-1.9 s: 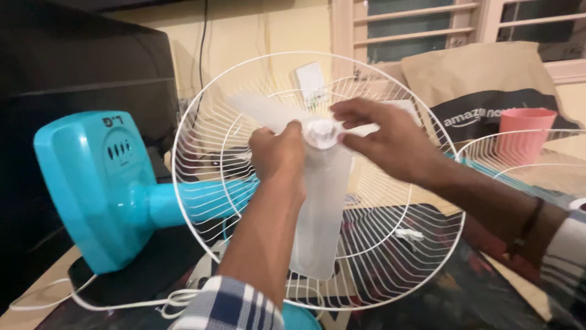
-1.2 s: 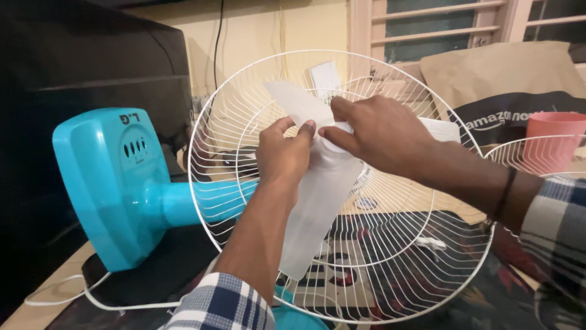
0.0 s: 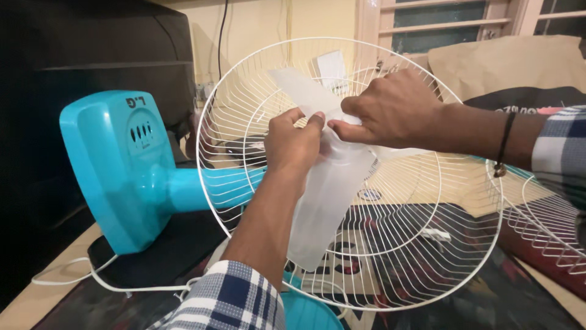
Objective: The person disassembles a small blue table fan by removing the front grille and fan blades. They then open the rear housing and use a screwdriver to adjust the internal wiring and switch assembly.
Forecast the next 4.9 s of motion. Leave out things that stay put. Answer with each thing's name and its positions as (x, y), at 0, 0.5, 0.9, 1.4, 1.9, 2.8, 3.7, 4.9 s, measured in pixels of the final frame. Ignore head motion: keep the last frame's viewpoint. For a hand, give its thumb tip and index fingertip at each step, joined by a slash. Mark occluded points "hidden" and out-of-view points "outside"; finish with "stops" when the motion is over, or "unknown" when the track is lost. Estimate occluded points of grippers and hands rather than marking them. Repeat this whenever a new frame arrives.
left hand: (321, 116)/(318, 117) (325, 116)/(316, 116) (321, 114)/(316, 115) (320, 119)/(313, 117) (322, 119)/(309, 117) (320, 121)/(314, 119) (296, 121)/(303, 124) (318, 155)/(316, 143)
right hand: (335, 127)/(368, 121) (338, 115)/(374, 124) (337, 126)/(381, 115) (337, 133)/(363, 113) (334, 114)/(373, 127) (346, 137)/(342, 117) (367, 136)/(338, 133) (356, 133)/(332, 124)

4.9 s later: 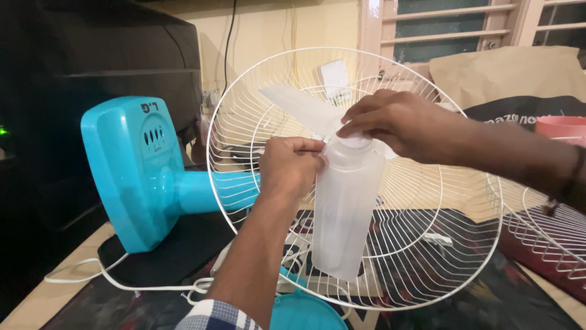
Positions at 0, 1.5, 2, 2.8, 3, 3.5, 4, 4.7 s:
right hand: (362, 139)/(339, 131) (352, 122)/(384, 129) (358, 139)/(339, 129) (365, 143)/(336, 135) (347, 136)/(346, 124) (368, 122)/(372, 100) (343, 131)/(356, 116) (368, 142)/(340, 135)

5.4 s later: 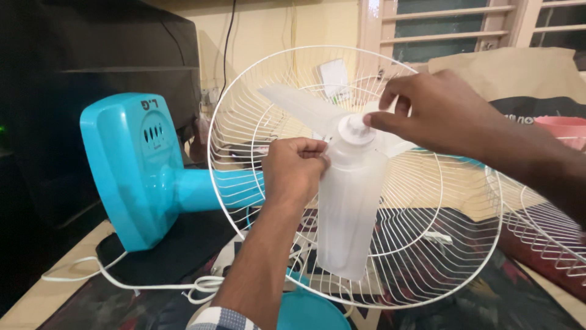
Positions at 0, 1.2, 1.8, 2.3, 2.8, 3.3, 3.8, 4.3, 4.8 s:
white round blade lock cap: (356, 128) (364, 200) (364, 200) (357, 286) (489, 193) (506, 259) (500, 268) stops
translucent three-blade fan propeller: (354, 152) (355, 149) (354, 144) (356, 147) (357, 142) (350, 141) stops
left hand: (328, 159)/(325, 149) (328, 161)/(327, 149) (328, 158)/(323, 147) (329, 160)/(324, 149) (352, 147)/(324, 142) (378, 167)/(327, 148) (331, 162)/(318, 142) (326, 157)/(321, 144) (325, 148)/(325, 153)
right hand: (369, 124)/(389, 109) (364, 152)/(343, 132) (358, 242)/(346, 225) (386, 303)/(367, 291) (522, 199)/(518, 196) (532, 276)/(534, 265) (524, 290)/(510, 272) (369, 97)/(373, 89) (326, 116)/(341, 121)

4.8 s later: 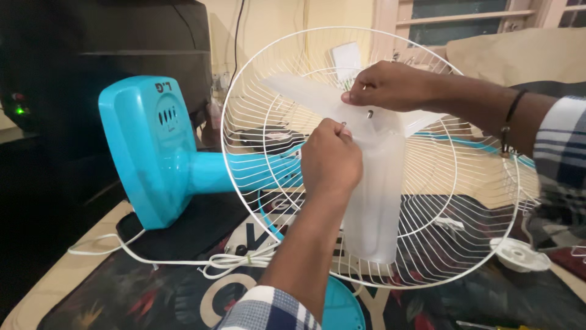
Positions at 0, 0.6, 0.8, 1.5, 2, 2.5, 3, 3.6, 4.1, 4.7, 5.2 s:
translucent three-blade fan propeller: (371, 126) (374, 125) (376, 125) (377, 124) (380, 103) (417, 108) (508, 78) (458, 100) (470, 115) (543, 98) (538, 134)
blue table fan body with rear grille: (252, 171) (252, 171) (252, 171) (252, 171) (252, 171) (252, 171) (252, 171) (252, 171) (252, 171) (256, 171) (271, 171)
left hand: (346, 133)/(345, 138) (362, 134)/(349, 134) (370, 127)/(350, 128) (356, 121)/(345, 135) (358, 107)/(346, 119) (369, 97)/(364, 119) (340, 115)/(342, 118) (354, 142)/(364, 147) (280, 93)/(317, 124) (269, 190)/(235, 188) (279, 192)/(276, 187)
right hand: (347, 100)/(362, 105) (336, 97)/(367, 103) (336, 96)/(368, 103) (341, 99)/(372, 109) (347, 77)/(367, 81) (406, 93)/(405, 76) (532, 50)/(548, 49) (533, 135)/(551, 88) (519, 200)/(564, 128) outside outside

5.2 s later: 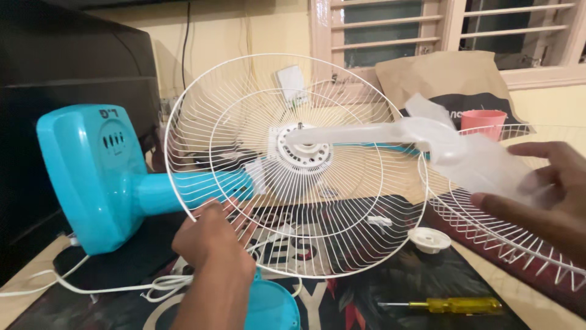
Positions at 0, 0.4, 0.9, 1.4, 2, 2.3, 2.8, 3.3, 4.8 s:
translucent three-blade fan propeller: (428, 135) (431, 131) (475, 170) (463, 191) (431, 199) stops
blue table fan body with rear grille: (209, 188) (203, 184) (210, 180) (208, 184) (197, 183) (191, 188) (199, 180) (220, 177) (229, 170)
left hand: (215, 207)/(214, 202) (207, 195)/(211, 192) (217, 181)/(225, 178) (217, 173)/(231, 177) (223, 166)/(229, 174) (215, 163)/(239, 166) (201, 182)/(185, 164) (235, 202)/(213, 173) (260, 184)/(239, 164)
right hand: (473, 205)/(523, 155) (505, 172)/(533, 147) (555, 177)/(556, 188) (547, 191)/(549, 200) (368, 202)/(376, 158) (310, 240)/(294, 185) (329, 211)/(311, 181) (340, 224)/(313, 183) (365, 196)/(344, 159)

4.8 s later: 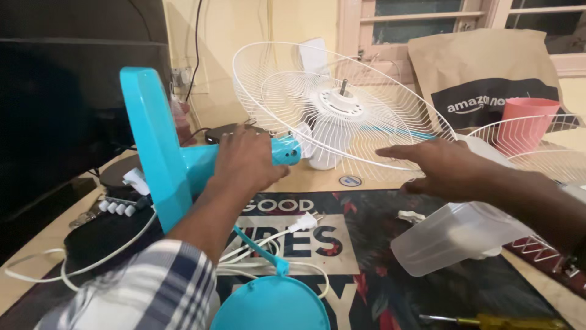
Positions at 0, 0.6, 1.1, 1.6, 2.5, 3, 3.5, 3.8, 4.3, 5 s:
blue table fan body with rear grille: (256, 155) (242, 161) (242, 161) (241, 163) (259, 162) (277, 153) (295, 153) (293, 151) (317, 160) (322, 166)
left hand: (288, 172)/(265, 148) (313, 187)/(286, 158) (190, 199)/(170, 182) (196, 195)/(150, 190) (219, 189)/(198, 191) (253, 173)/(231, 167) (301, 180)/(285, 173) (346, 183)/(329, 172) (387, 216)/(367, 199) (283, 135)/(273, 130)
right hand: (404, 193)/(382, 151) (439, 170)/(424, 165) (379, 180)/(391, 148) (340, 178)/(358, 180) (379, 155)/(384, 140) (388, 144)/(398, 128) (404, 140)/(414, 116) (415, 138)/(435, 106) (405, 167)/(430, 124) (400, 147)/(409, 148)

